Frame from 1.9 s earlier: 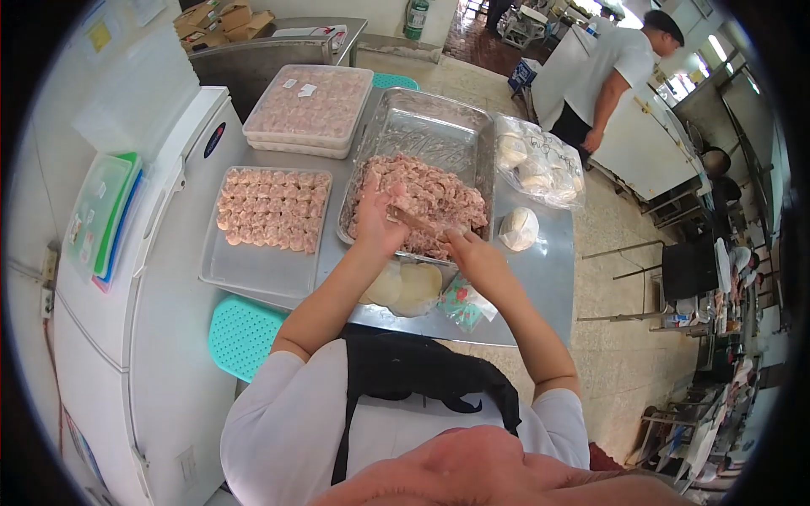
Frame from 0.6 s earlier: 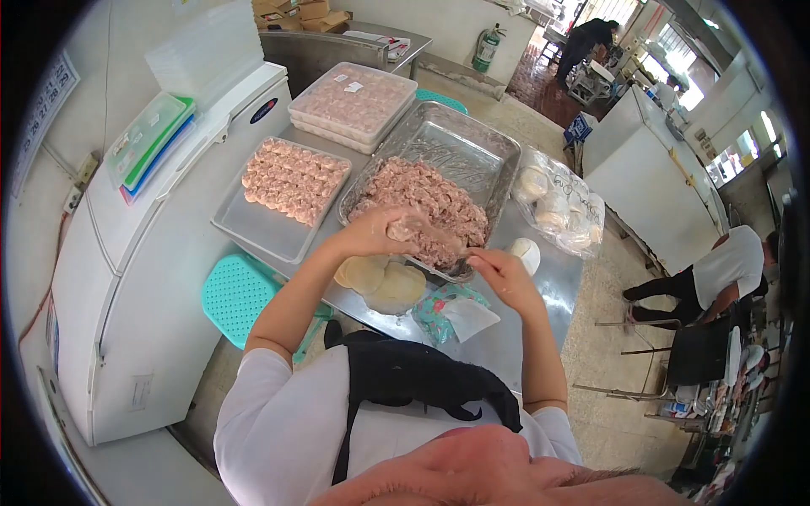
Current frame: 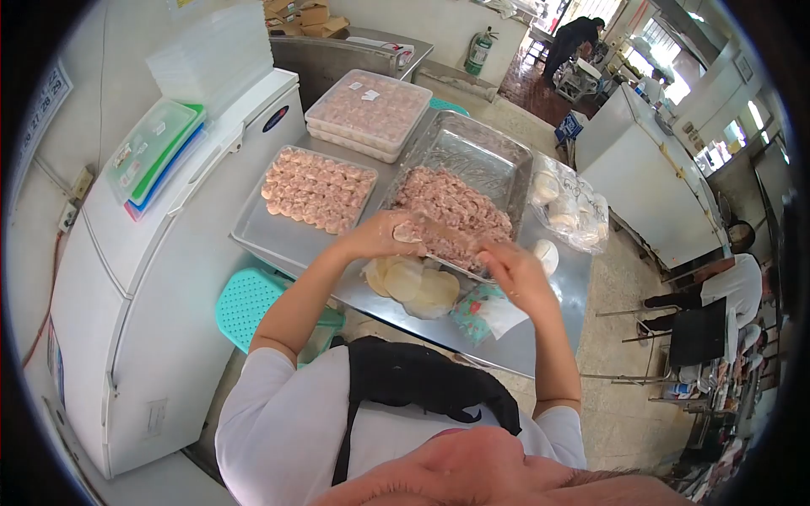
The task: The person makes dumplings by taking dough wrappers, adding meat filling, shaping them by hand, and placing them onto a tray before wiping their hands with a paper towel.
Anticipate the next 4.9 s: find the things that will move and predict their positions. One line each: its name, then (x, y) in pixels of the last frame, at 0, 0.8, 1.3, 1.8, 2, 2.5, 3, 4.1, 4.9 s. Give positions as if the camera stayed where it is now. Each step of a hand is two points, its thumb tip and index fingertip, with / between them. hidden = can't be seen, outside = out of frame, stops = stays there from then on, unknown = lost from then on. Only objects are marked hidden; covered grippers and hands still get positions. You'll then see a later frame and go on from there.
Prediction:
wooden spatula: (449, 235) (406, 247) (420, 245) (457, 253) (465, 232) (476, 247) (477, 260) (457, 254) (457, 255)
meat dumpling in round wrapper: (408, 233) (257, 195) stops
left hand: (422, 257)/(424, 228) (261, 208)/(257, 194) (255, 200)/(254, 190) (265, 207)/(257, 187) (273, 210)/(265, 188) (434, 295)/(437, 284) (442, 292)/(439, 285) (273, 222)/(264, 197) (294, 225)/(291, 197)
right hand: (484, 257)/(483, 246) (411, 269)/(413, 263) (424, 265)/(425, 262) (465, 265)/(460, 264) (484, 253)/(480, 263) (489, 259)/(495, 265) (487, 260)/(496, 261) (472, 257)/(478, 261) (473, 258)/(479, 263)

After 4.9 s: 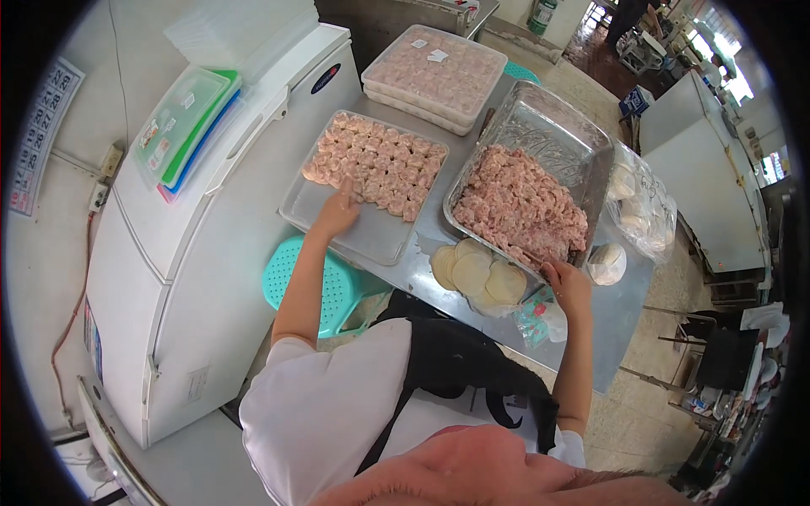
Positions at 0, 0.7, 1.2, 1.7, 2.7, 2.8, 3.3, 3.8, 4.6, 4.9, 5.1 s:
wooden spatula: (532, 257) (532, 257) (533, 258) (533, 258) (534, 253) (543, 246) (531, 237) (534, 237) (543, 215) (545, 225) (560, 231)
meat dumpling in round wrapper: hidden hidden hidden hidden hidden hidden (468, 270) (469, 227) (521, 197) (510, 196) (526, 206)
left hand: (352, 205)/(347, 173) (372, 225)/(371, 187) (388, 220)/(385, 186) (406, 213)/(400, 188) (509, 293)/(509, 287) (509, 285)/(506, 282) (477, 256)/(484, 257) (466, 211)/(474, 206) (506, 169)/(529, 172) (489, 164)/(524, 171) (502, 163)/(532, 177)
right hand: (548, 265)/(552, 268) (550, 267)/(552, 267) (549, 266)/(552, 267) (549, 266)/(553, 269) (548, 263)/(554, 270) (548, 248)/(555, 253) (544, 247)/(549, 250) (548, 250)/(548, 261) (554, 241)/(546, 234) (565, 262)/(567, 247) (584, 266)/(585, 251)

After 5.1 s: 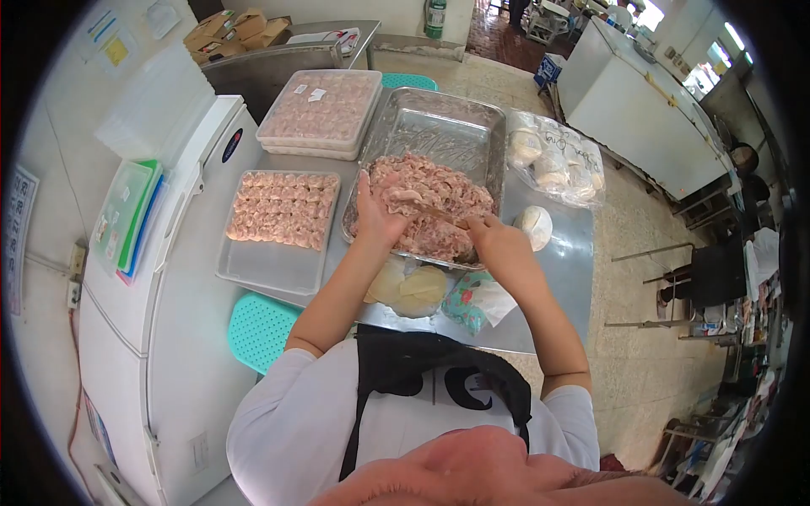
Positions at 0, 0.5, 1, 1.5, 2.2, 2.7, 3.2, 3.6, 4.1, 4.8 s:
wooden spatula: (437, 213) (469, 229) (448, 213) (451, 241) (468, 222) (451, 219) (421, 256) (360, 251) (397, 257) (402, 252)
meat dumpling in round wrapper: (401, 202) (415, 205) (393, 218) (414, 231) (407, 227) (409, 220) (391, 241) (327, 244) (294, 258) (312, 256)
left hand: (363, 172)/(400, 174) (427, 213)/(426, 182) (414, 228)/(400, 208) (432, 246)/(432, 219) (422, 237)/(412, 199) (435, 238)/(422, 207) (397, 261)/(400, 239) (339, 268)/(337, 245) (295, 269)/(292, 243) (304, 274)/(303, 237)
right hand: (474, 238)/(471, 222) (492, 232)/(485, 235) (481, 227)/(477, 212) (483, 252)/(476, 242) (501, 229)/(498, 220) (479, 240)/(474, 223) (452, 268)/(450, 253) (386, 273)/(389, 257) (407, 283)/(410, 272) (408, 267)/(418, 264)

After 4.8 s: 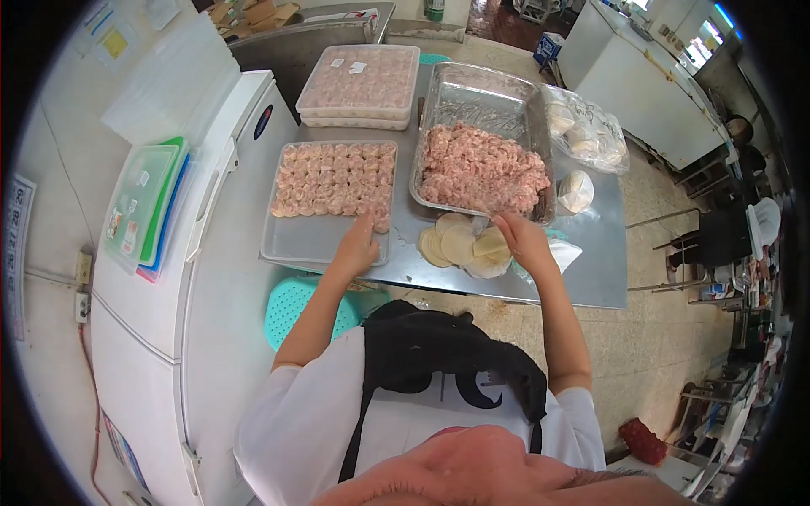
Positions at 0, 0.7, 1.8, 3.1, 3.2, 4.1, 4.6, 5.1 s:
wooden spatula: (487, 209) (474, 183) (466, 157) (498, 201) (522, 189) (488, 201) (501, 204) (484, 179)
meat dumpling in round wrapper: hidden hidden hidden hidden hidden hidden (461, 224) (454, 165)
left hand: (375, 242)/(373, 203) (473, 249)/(474, 233) (451, 223)/(452, 221) (452, 219)/(452, 218) (436, 205)/(439, 203) (485, 246)/(483, 235) (464, 231)/(468, 219) (414, 150)/(450, 143)
right hand: (497, 221)/(501, 220) (497, 188)/(503, 192) (491, 162)/(498, 166) (521, 200)/(530, 201) (522, 184)/(530, 185) (509, 198)/(511, 205) (516, 203)/(519, 207) (508, 196)/(503, 183)

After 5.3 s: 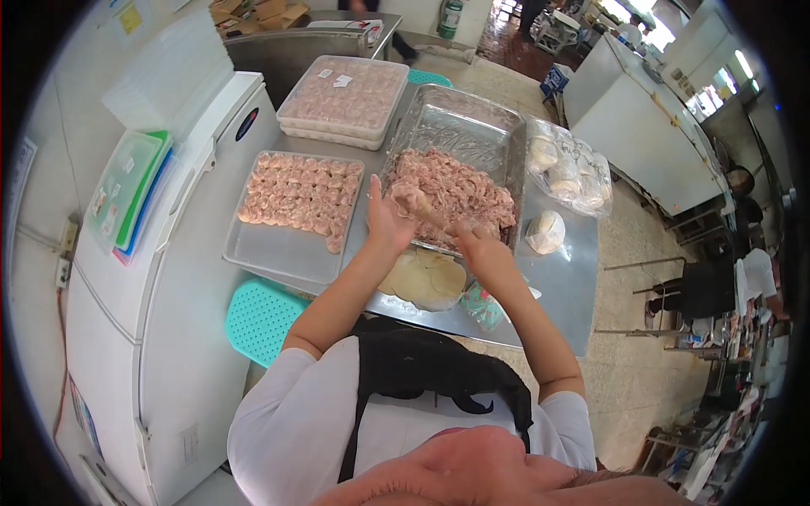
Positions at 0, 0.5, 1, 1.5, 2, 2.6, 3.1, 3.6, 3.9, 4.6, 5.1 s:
wooden spatula: (433, 218) (476, 213) (475, 239) (496, 220) (492, 230) (495, 237) (440, 262) (360, 248) (431, 274) (476, 262) (476, 230)
meat dumpling in round wrapper: (405, 200) (429, 192) (443, 222) (438, 205) (448, 220) (437, 224) (399, 240) (309, 246) (293, 239) (319, 242) (320, 241)
left hand: (370, 176)/(412, 176) (422, 184)/(432, 179) (448, 234)/(459, 216) (456, 225)/(447, 187) (468, 237)/(466, 219) (454, 245)/(448, 213) (415, 265)/(412, 239) (326, 272)/(324, 246) (296, 254)/(294, 228) (323, 256)/(317, 222) (431, 266)/(435, 252)
right hand: (460, 245)/(459, 230) (498, 226)/(491, 219) (499, 247)/(490, 241) (520, 233)/(517, 225) (523, 241)/(515, 229) (525, 246)/(524, 238) (476, 272)/(474, 260) (392, 276)/(391, 263) (438, 296)/(435, 287) (497, 254)/(501, 257) (491, 240)/(498, 244)

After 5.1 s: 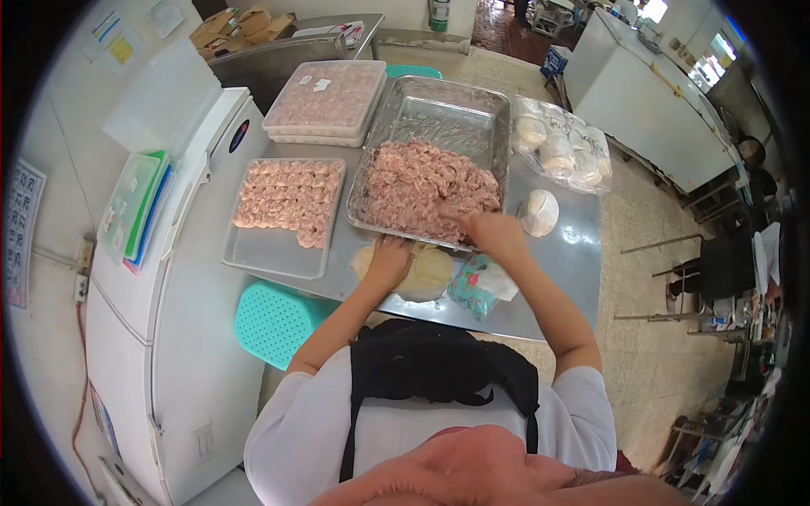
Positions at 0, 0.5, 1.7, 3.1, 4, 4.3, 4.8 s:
wooden spatula: (453, 215) (459, 189) (426, 200) (420, 196) (432, 232) (463, 239) (463, 239)
meat dumpling in round wrapper: hidden (389, 243) (368, 193) (387, 188) (364, 179) (362, 180) (460, 271)
left hand: (412, 255)/(415, 241) (390, 244)/(396, 240) (351, 183)/(367, 179) (349, 166)/(389, 165) (328, 156)/(363, 153) (344, 172)/(356, 164) (456, 289)/(475, 269)
right hand: (469, 224)/(479, 228) (463, 187)/(470, 189) (438, 208)/(441, 218) (453, 213)/(451, 202) (452, 236)/(467, 238) (504, 216)/(506, 209) (512, 286)/(520, 275)

